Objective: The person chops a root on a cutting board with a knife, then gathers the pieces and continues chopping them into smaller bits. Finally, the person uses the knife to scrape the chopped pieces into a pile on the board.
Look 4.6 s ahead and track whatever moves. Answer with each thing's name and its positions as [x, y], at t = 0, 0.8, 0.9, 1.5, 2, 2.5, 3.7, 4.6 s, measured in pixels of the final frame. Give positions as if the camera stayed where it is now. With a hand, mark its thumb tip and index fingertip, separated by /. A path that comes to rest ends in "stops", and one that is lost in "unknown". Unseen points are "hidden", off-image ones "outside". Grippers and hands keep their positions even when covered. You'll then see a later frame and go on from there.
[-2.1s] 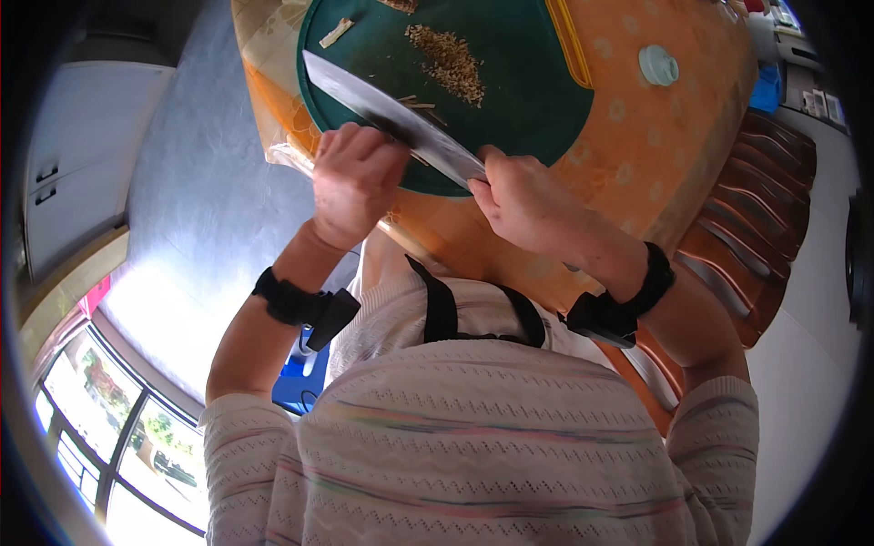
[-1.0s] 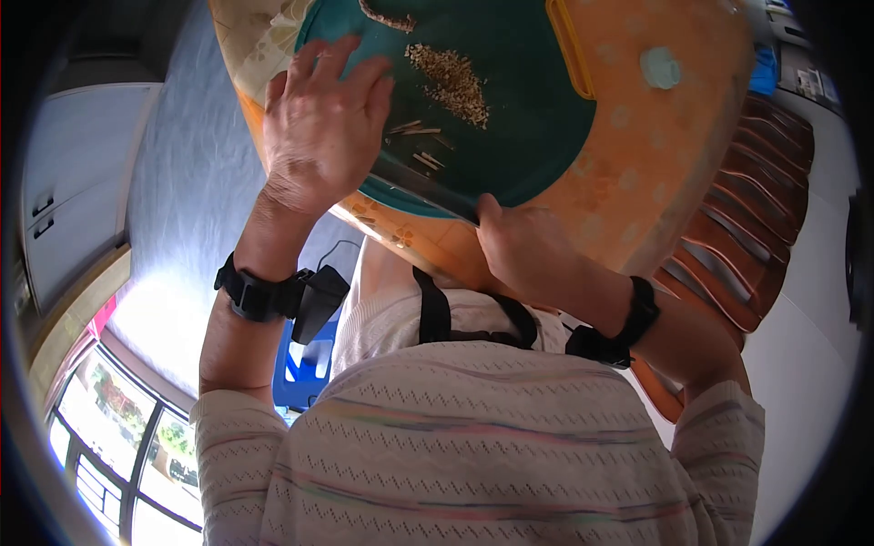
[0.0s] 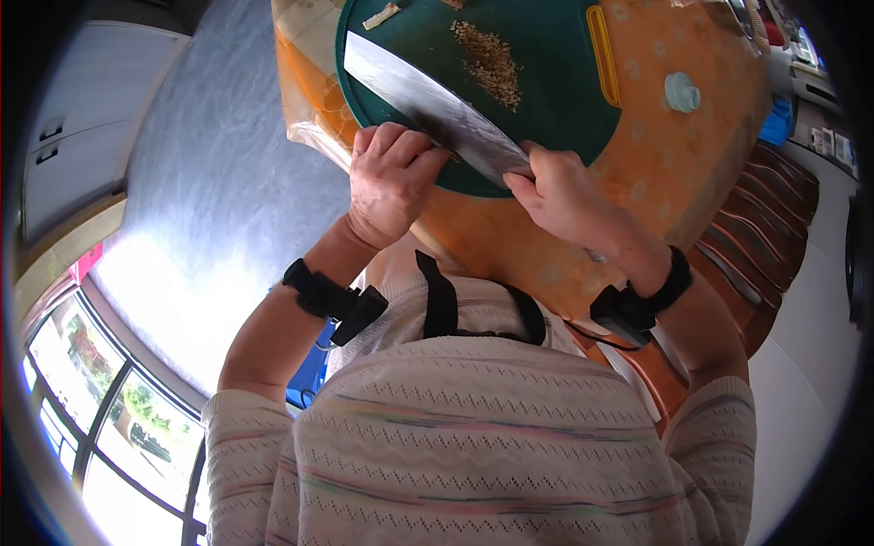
steel cleaver knife: [440, 112] [439, 114] [438, 115] [428, 120] [425, 129] [426, 159] [454, 107] [441, 108]
left hand: [431, 163]/[444, 154] [436, 162]/[446, 151] [436, 161]/[447, 150] [436, 161]/[452, 154] [416, 20]/[427, 2] [412, 47]/[416, 29] [432, 163]/[446, 154] [432, 156]/[442, 145]
right hand: [508, 175]/[522, 175] [512, 178]/[524, 173] [512, 176]/[525, 174] [513, 185]/[520, 183] [516, 195]/[516, 190] [503, 211]/[511, 207] [514, 171]/[530, 176] [506, 167]/[528, 173]

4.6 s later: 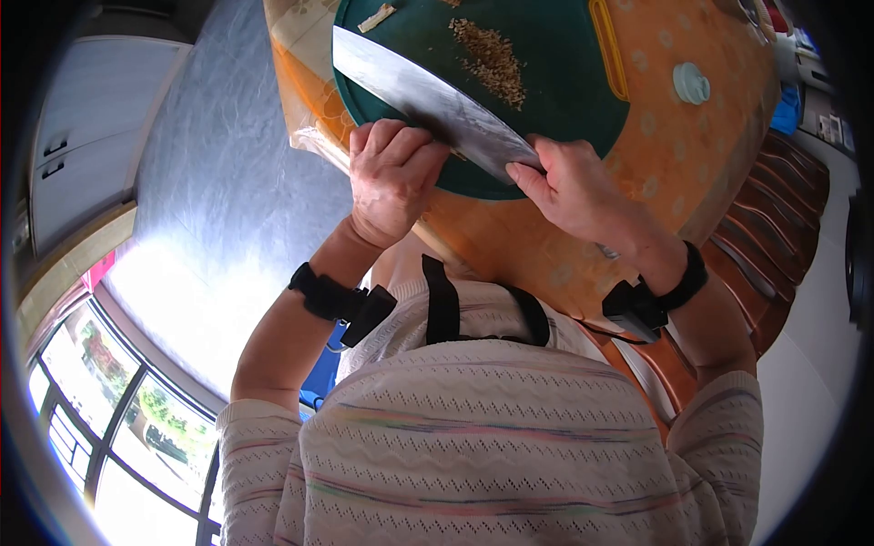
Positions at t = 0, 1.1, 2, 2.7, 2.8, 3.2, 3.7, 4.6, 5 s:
steel cleaver knife: [440, 109] [424, 109] [535, 81] [533, 85] [533, 86] [532, 86] [528, 86] [522, 88] [505, 87]
bunch of thin root strips: [452, 153] [451, 152] [454, 129] [454, 129] [454, 129] [463, 133] [469, 134] [457, 130] [454, 132]
left hand: [434, 159]/[443, 147] [434, 159]/[445, 148] [435, 93]/[445, 87] [431, 90]/[441, 86] [428, 87]/[441, 84] [444, 122]/[462, 119] [452, 133]/[463, 130] [429, 157]/[441, 151] [429, 160]/[446, 153]
right hand: [509, 167]/[532, 172] [502, 163]/[522, 166] [571, 164]/[576, 167] [567, 168]/[571, 167] [568, 167]/[572, 167] [566, 167]/[570, 166] [564, 166]/[568, 165] [560, 164]/[564, 164] [548, 165]/[555, 163]

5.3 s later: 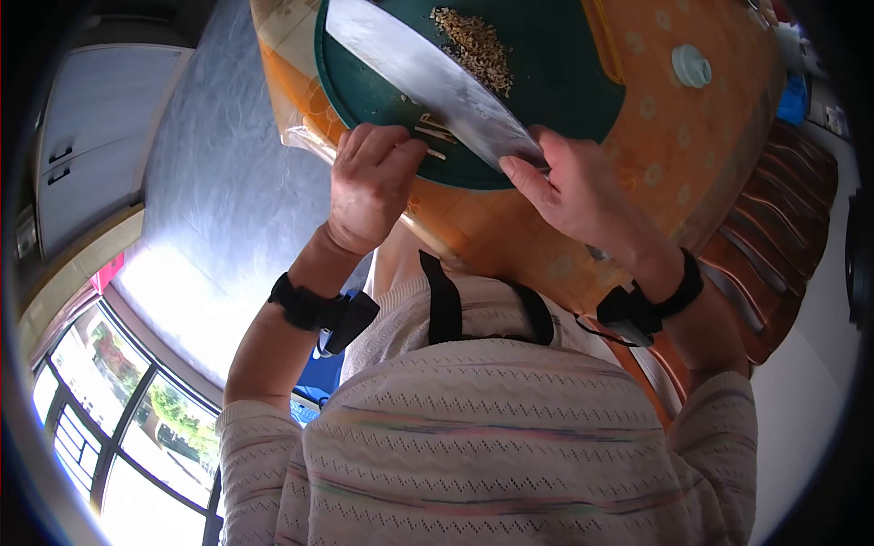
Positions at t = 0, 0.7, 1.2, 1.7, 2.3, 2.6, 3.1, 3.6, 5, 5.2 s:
steel cleaver knife: [440, 85] [402, 103] [395, 104] [394, 103] [393, 98] [395, 107] [415, 127] [400, 99] [518, 72] [518, 73]
bunch of thin root strips: [432, 135] [430, 152] [430, 155] [433, 154] [437, 153] [434, 139] [434, 139] [434, 139] [451, 125] [455, 126]
left hand: [409, 158]/[421, 149] [413, 163]/[421, 153] [414, 165]/[422, 155] [418, 165]/[426, 156] [423, 174]/[431, 154] [367, 129]/[368, 118] [377, 11]/outside [393, 147]/[406, 131] [436, 106]/[441, 98] [441, 105]/[446, 98]
right hand: [510, 158]/[529, 161] [482, 156]/[508, 160] [472, 156]/[495, 159] [471, 157]/[491, 156] [470, 160]/[491, 155] [476, 159]/[493, 156] [476, 172]/[497, 171] [482, 159]/[503, 159] [559, 153]/[573, 152] [559, 154]/[570, 154]

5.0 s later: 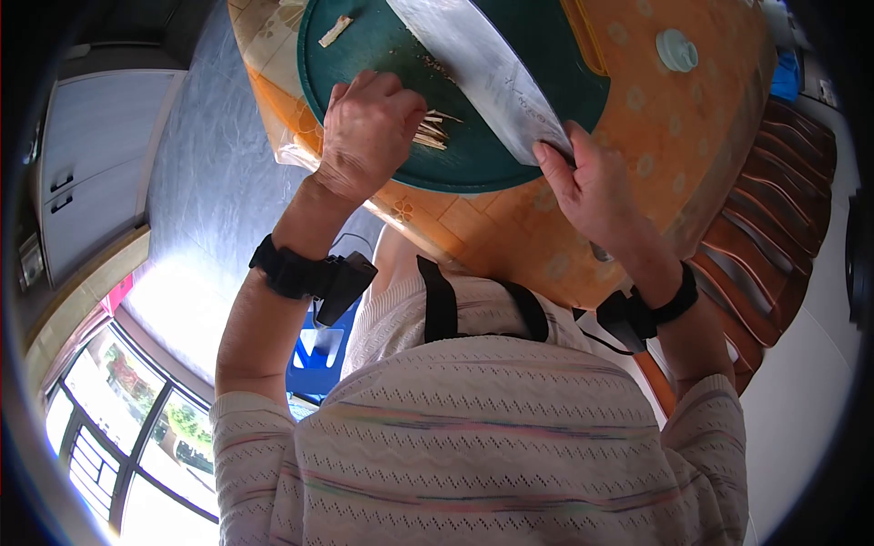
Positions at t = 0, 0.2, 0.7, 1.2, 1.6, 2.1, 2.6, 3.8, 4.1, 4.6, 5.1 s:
steel cleaver knife: [489, 74] [489, 75] [495, 75] [496, 75] [495, 76] [501, 75] [475, 79] [449, 85] [440, 94] [444, 88] [437, 84]
bunch of thin root strips: [430, 131] [435, 132] [437, 132] [437, 132] [437, 132] [447, 135] [444, 125] [439, 117] stops
left hand: [415, 115]/[419, 107] [420, 113]/[423, 106] [418, 107]/[421, 105] [419, 107]/[425, 106] [416, 105]/[424, 106] [435, 137]/[450, 119] [441, 130]/[442, 126] [435, 126]/[432, 121] stops
right hand: [536, 149]/[551, 148] [536, 150]/[549, 150] [541, 152]/[552, 152] [540, 151]/[551, 151] [539, 152]/[552, 153] [541, 149]/[556, 152] [527, 150]/[548, 157] [521, 151]/[534, 143] [515, 154]/[527, 141] [531, 174]/[529, 156] [531, 169]/[515, 147]

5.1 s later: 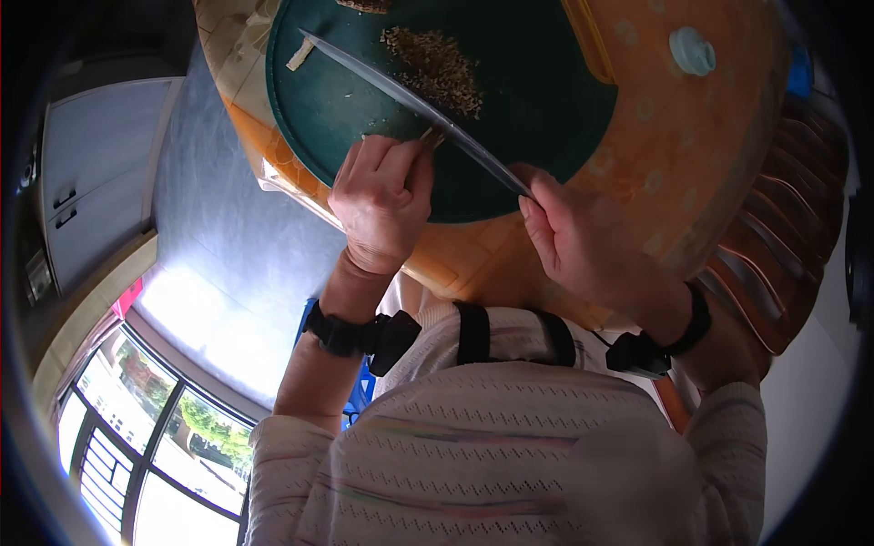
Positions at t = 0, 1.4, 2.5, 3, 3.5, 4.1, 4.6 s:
steel cleaver knife: [417, 105] [377, 116] [413, 112] [412, 109] [396, 108] [396, 106] [379, 128]
bunch of thin root strips: [432, 138] [416, 147] [432, 144] [431, 146] [430, 146] [431, 146] hidden
right hand: [526, 202]/[508, 176] [486, 191]/[475, 166] [517, 202]/[517, 194] [516, 203]/[525, 194] [516, 201]/[519, 190] [511, 196]/[515, 187] [504, 199]/[506, 192]

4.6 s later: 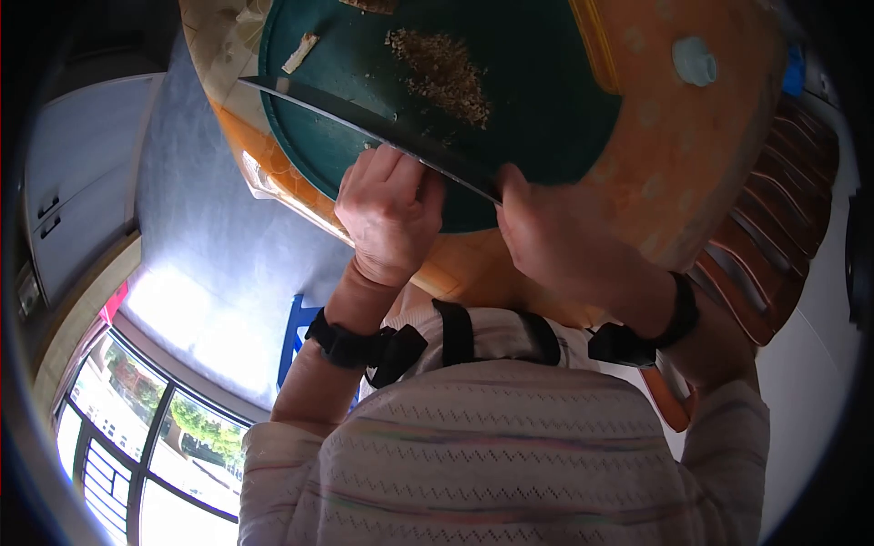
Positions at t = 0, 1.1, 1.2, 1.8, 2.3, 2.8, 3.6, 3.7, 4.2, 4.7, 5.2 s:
steel cleaver knife: [382, 132] [393, 115] [390, 118] [390, 115] [375, 117] [385, 126] [383, 118] [405, 107] [396, 120] [396, 111] [391, 118]
right hand: [511, 208]/[513, 201] [504, 194]/[518, 189] [512, 201]/[518, 194] [515, 200]/[517, 191] [502, 197]/[508, 190] [513, 201]/[516, 196] [497, 186]/[500, 173] [497, 180]/[506, 168] [504, 190]/[513, 176] [495, 182]/[500, 167] [492, 185]/[507, 175]

